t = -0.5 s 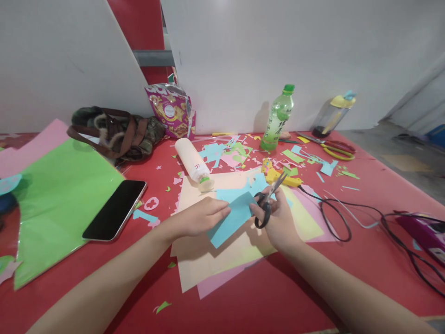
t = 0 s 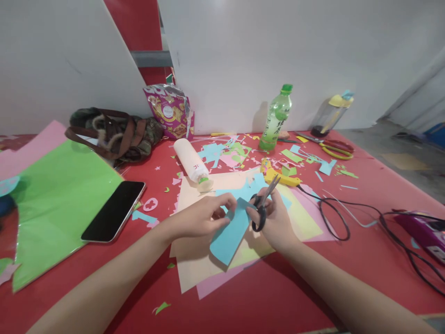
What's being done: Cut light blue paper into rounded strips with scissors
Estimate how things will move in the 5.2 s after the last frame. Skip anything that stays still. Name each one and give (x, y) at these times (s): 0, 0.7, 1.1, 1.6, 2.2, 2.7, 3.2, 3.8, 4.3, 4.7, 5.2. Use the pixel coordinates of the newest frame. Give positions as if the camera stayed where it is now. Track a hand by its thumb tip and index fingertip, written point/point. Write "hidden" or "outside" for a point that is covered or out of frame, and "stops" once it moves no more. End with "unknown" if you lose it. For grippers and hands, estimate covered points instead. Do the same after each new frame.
black-handled scissors: (262, 202) (254, 208) (253, 209) (253, 209) (242, 211) (242, 216) stops
light blue paper strip: (232, 231) (229, 206) (227, 198) (226, 197) (199, 173) (208, 183) (208, 184) stops
left hand: (228, 220)/(234, 216) (225, 203)/(232, 198) (226, 197)/(232, 192) (232, 217)/(239, 218) (223, 189)/(222, 183) (232, 201)/(232, 193) stops
right hand: (247, 207)/(259, 197) (239, 216)/(250, 203) (238, 219)/(249, 205) (237, 217)/(249, 206) (240, 225)/(238, 208) (249, 235)/(231, 212) (250, 234)/(230, 214) (250, 229)/(230, 211) (248, 227)/(232, 218) stops

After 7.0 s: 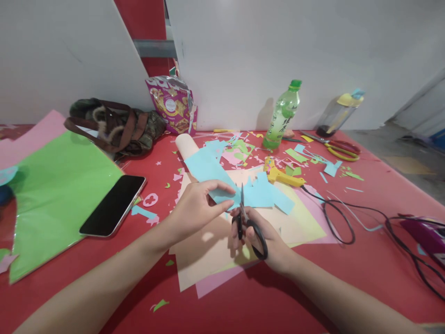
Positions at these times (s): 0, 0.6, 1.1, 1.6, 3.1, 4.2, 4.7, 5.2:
light blue paper strip: (211, 178) (209, 177) (210, 179) (211, 181) (210, 182) (216, 188) stops
left hand: (231, 201)/(234, 196) (227, 201)/(230, 197) (225, 204)/(226, 199) (225, 208)/(228, 203) (223, 208)/(225, 204) (230, 215)/(231, 211) (229, 213)/(230, 211) (230, 219)/(232, 214)
right hand: (248, 229)/(234, 218) (245, 229)/(233, 222) (243, 235)/(231, 225) (246, 234)/(230, 225) (243, 238)/(231, 227) (248, 236)/(234, 234) (244, 235)/(229, 228) (248, 234)/(235, 231)

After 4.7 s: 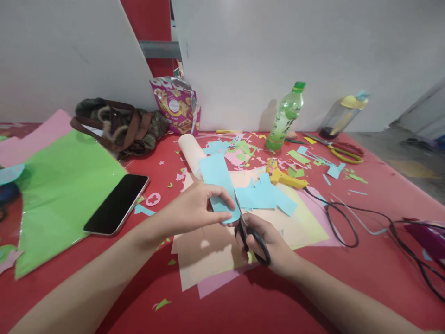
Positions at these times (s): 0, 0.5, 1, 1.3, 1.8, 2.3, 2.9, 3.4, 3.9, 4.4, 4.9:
light blue paper strip: (220, 188) (221, 191) (222, 192) (223, 192) (224, 195) (224, 196) (224, 196) (224, 198) (230, 207) stops
left hand: (232, 214)/(233, 212) (233, 220)/(235, 215) (235, 221)/(237, 216) (235, 220)/(237, 216) (235, 223)/(239, 219) (236, 224)/(240, 220) (236, 224)/(239, 221) (236, 227)/(239, 222) (233, 237)/(240, 225) (233, 235)/(240, 224) (233, 239)/(241, 229)
right hand: (247, 236)/(231, 229) (251, 235)/(238, 232) (251, 236)/(236, 231) (249, 236)/(237, 233) (250, 236)/(237, 231) (250, 235)/(238, 233) (247, 237)/(238, 229) (246, 238)/(237, 227) (251, 231)/(241, 230) stops

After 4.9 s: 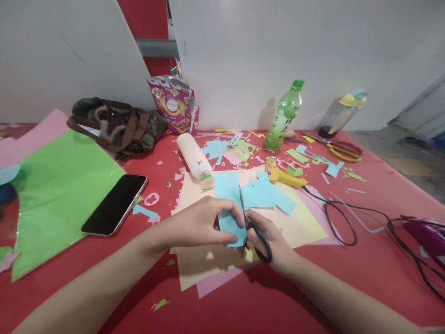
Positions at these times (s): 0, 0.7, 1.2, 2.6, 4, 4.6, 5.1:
light blue paper strip: (230, 209) (230, 209) (232, 212) (234, 219) stops
left hand: (232, 238)/(240, 228) (234, 239)/(241, 229) (237, 243)/(244, 233) (240, 251)/(246, 238) (239, 253)/(245, 243) (236, 251)/(243, 243) (240, 253)/(249, 214)
right hand: (248, 231)/(240, 231) (247, 229)/(242, 231) (250, 227)/(244, 231) (250, 226)/(241, 226) (252, 225)/(240, 226) (249, 225)/(239, 222) (251, 221)/(242, 220)

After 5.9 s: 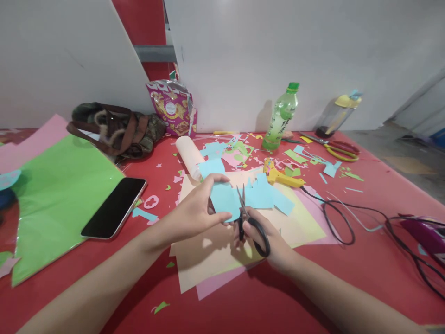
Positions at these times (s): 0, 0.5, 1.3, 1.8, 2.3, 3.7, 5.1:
black-handled scissors: (245, 216) (263, 209) (260, 214) (244, 227) (242, 228) (246, 223) (246, 222)
light blue paper strip: (220, 190) (232, 206) (228, 208) (220, 197) (211, 206) (229, 226) (231, 224)
left hand: (231, 214)/(229, 183) (241, 232)/(246, 198) (229, 197)/(229, 193) (215, 180)/(214, 177) (222, 184)/(220, 178) (231, 204)/(237, 202) (231, 203)/(234, 200)
right hand: (243, 221)/(238, 222) (243, 218)/(253, 205) (241, 222)/(250, 211) (234, 239)/(236, 227) (233, 242)/(232, 227) (240, 228)/(229, 218) (240, 228)/(237, 228)

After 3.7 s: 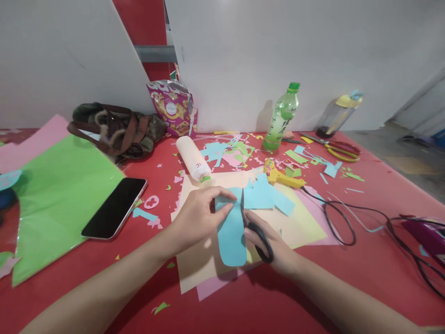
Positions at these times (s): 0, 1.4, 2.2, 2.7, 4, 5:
black-handled scissors: (247, 224) (247, 223) (248, 223) (247, 222) (247, 215) (272, 195)
light blue paper strip: (230, 226) (232, 225) (233, 228) (232, 226) (230, 228) (237, 203)
left hand: (232, 205)/(237, 202) (231, 204)/(235, 201) (232, 206)/(236, 203) (232, 206)/(236, 203) (230, 205)/(233, 201) (223, 197)/(222, 197)
right hand: (241, 229)/(230, 219) (241, 229)/(238, 228) (240, 229)/(234, 226) (241, 228)/(231, 223) (242, 219)/(238, 217) (257, 206)/(263, 193)

